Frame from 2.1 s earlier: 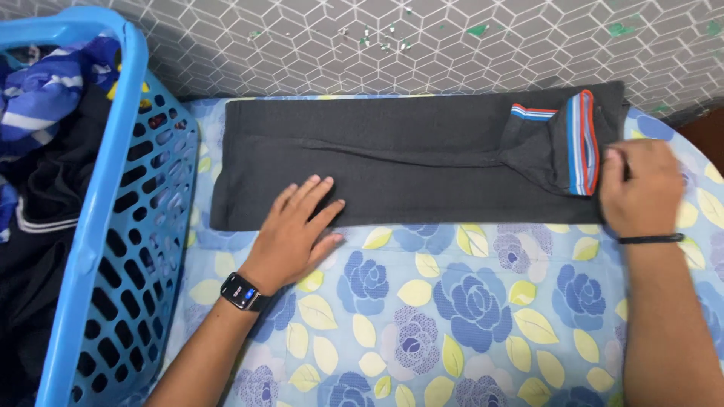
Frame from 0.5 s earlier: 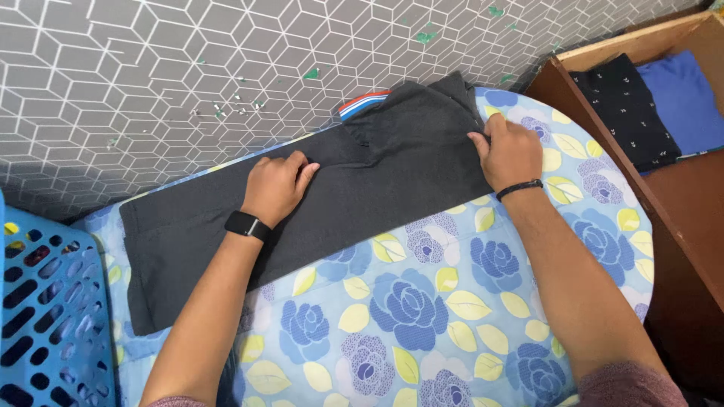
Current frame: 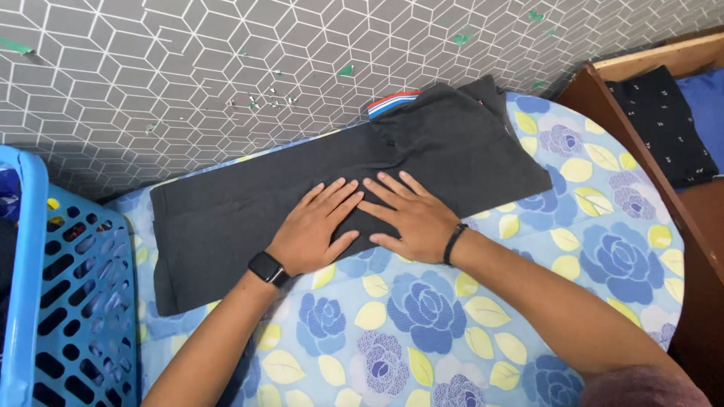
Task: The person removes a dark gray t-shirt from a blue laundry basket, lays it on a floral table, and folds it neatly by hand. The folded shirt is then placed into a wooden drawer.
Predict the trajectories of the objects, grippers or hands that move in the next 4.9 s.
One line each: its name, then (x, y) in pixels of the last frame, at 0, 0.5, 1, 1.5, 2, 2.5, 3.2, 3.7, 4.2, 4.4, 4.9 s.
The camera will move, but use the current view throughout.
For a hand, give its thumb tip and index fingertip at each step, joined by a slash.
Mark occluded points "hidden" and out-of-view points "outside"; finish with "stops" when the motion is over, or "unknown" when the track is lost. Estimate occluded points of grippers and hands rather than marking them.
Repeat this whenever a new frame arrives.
left hand: (357, 234)/(360, 197) (273, 228)/(261, 191) (199, 220)/(173, 205) (178, 235)/(157, 256) (170, 237)/(148, 223) (197, 216)/(190, 223) (169, 222)/(160, 228) (181, 213)/(155, 204) (222, 221)/(195, 196) (212, 225)/(185, 200) (355, 128)/(343, 126)
right hand: (373, 239)/(360, 203) (485, 185)/(500, 145) (531, 178)/(539, 165) (535, 168)/(539, 177) (521, 162)/(534, 142) (397, 155)/(394, 134) (403, 145)/(402, 119) (419, 135)/(406, 119) (422, 134)/(410, 119) (450, 122)/(441, 106) (466, 114)/(471, 86)

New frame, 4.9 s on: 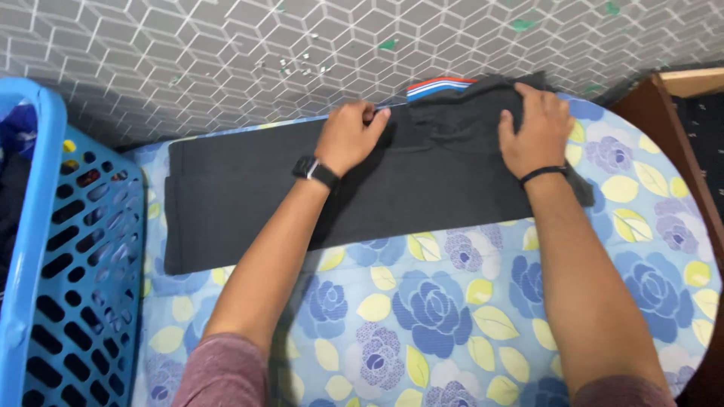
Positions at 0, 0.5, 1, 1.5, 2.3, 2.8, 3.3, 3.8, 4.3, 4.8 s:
dark gray t-shirt: (371, 181) (360, 180) (352, 183) (357, 180) (356, 179) (355, 180) (359, 180) (362, 174) (360, 177) (357, 180)
left hand: (388, 114)/(375, 110) (433, 111)/(424, 71) (445, 118)/(436, 108) (468, 143)/(469, 140) (471, 145)/(474, 137) (450, 129)/(463, 94) (470, 102)/(478, 85) (436, 178)/(444, 161) (462, 206)/(455, 186) (459, 141)/(450, 138)
right hand: (506, 115)/(518, 86) (500, 114)/(513, 87) (499, 113)/(514, 79) (500, 108)/(497, 69) (526, 88)/(533, 72) (517, 85)/(525, 80) (509, 120)/(510, 117) (525, 164)/(522, 157) (532, 196)/(533, 189) (522, 115)/(533, 103)

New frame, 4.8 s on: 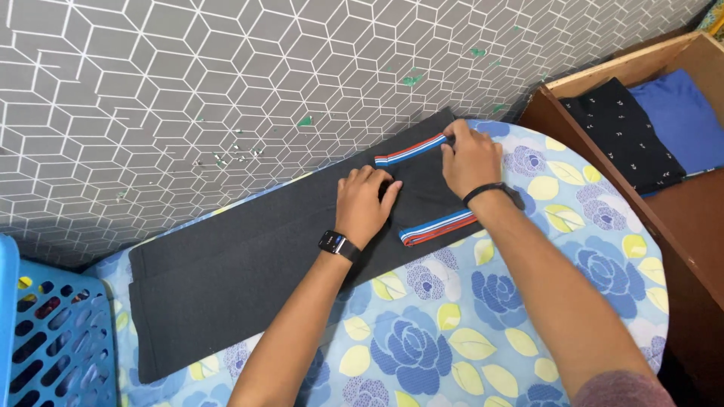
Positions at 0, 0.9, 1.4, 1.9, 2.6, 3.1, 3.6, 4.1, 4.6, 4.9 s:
dark gray t-shirt: (317, 242) (316, 244) (322, 232) (328, 229) (336, 227) (337, 232) (372, 200) (405, 198) (386, 210) (340, 275)
left hand: (395, 184)/(388, 182) (370, 210)/(368, 181) (223, 260)/(215, 234) (186, 266)/(167, 248) (170, 293)/(146, 304) (232, 286)/(206, 252) (251, 277)/(251, 263) (329, 236)/(321, 248) (305, 238)/(302, 238) (263, 316)/(236, 300)
right hand: (444, 146)/(450, 134) (377, 202)/(374, 183) (368, 201)/(363, 184) (367, 186)/(370, 181) (353, 186)/(355, 178) (229, 257)/(229, 246) (402, 152)/(392, 138) (460, 145)/(475, 138) (442, 158)/(456, 149) (404, 225)/(415, 209)

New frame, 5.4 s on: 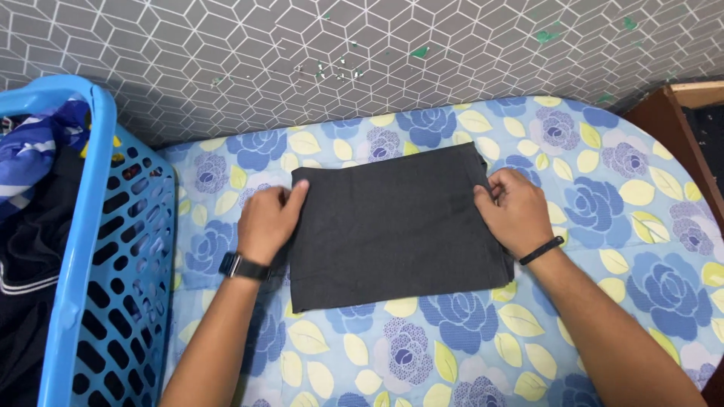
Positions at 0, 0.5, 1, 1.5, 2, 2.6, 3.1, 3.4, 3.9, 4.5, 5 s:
dark gray t-shirt: (396, 230) (394, 225) (395, 221) (390, 220) (387, 225) (392, 219) (387, 215) (388, 212) (390, 213) (391, 213) (392, 219)
left hand: (305, 183)/(293, 205) (302, 165)/(287, 162) (296, 177)/(289, 156) (291, 167)/(292, 158) (360, 208)/(334, 163) (413, 272)/(413, 234) (426, 282)/(416, 276) (453, 292)/(450, 267) (485, 270)/(489, 264) (480, 312)/(500, 273) (398, 252)/(392, 200)
right hand: (476, 192)/(488, 195) (476, 190)/(491, 179) (335, 307)/(328, 293) (300, 310)/(307, 305) (376, 204)/(372, 178) (435, 181)/(444, 149) (460, 144)/(462, 145) (452, 147)/(454, 146) (454, 148)/(458, 147) (463, 143)/(467, 142) (386, 233)/(391, 186)

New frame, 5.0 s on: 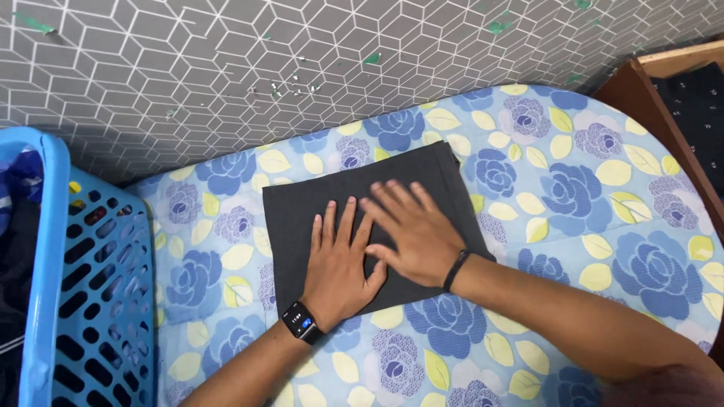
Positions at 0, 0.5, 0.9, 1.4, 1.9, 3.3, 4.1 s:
dark gray t-shirt: (373, 232) (374, 238) (375, 236) (375, 237) (377, 233) (405, 233) (427, 220)
left hand: (383, 265)/(371, 211) (295, 204)/(261, 190) (279, 185)/(267, 186) (281, 194)/(254, 191) (292, 227)/(284, 228) (381, 219)/(377, 198) (418, 248)/(416, 210)
right hand: (368, 246)/(368, 198) (414, 224)/(443, 169) (368, 225)/(369, 184) (400, 208)/(424, 164) (366, 264)/(354, 213) (437, 165)/(389, 190) (445, 186)/(433, 164)

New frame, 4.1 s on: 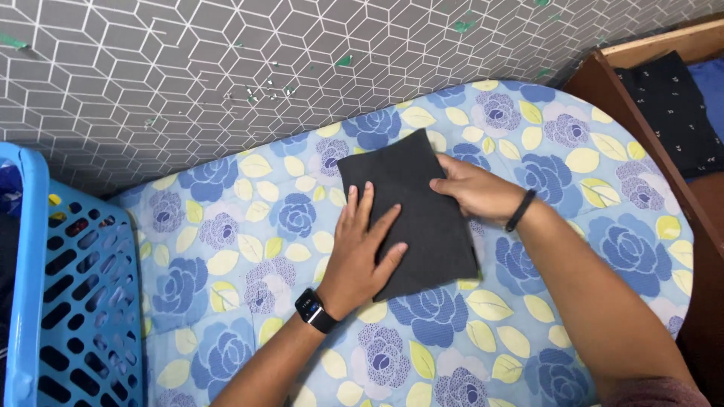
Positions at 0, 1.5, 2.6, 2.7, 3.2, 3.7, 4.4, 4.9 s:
dark gray t-shirt: (409, 215) (415, 216) (409, 221) (407, 220) (402, 219) (438, 199) (595, 134) outside
left hand: (401, 242)/(397, 205) (421, 232)/(403, 187) (379, 228)/(376, 206) (370, 195)/(342, 177) (375, 184)/(342, 192) (418, 194)/(410, 175) (495, 192)/(498, 184) (499, 199)/(499, 187)
right hand: (425, 180)/(413, 160) (430, 175)/(430, 160) (385, 218)/(396, 175) (383, 219)/(394, 174) (387, 215)/(402, 173) (466, 153)/(451, 153) (605, 94)/(584, 80) outside

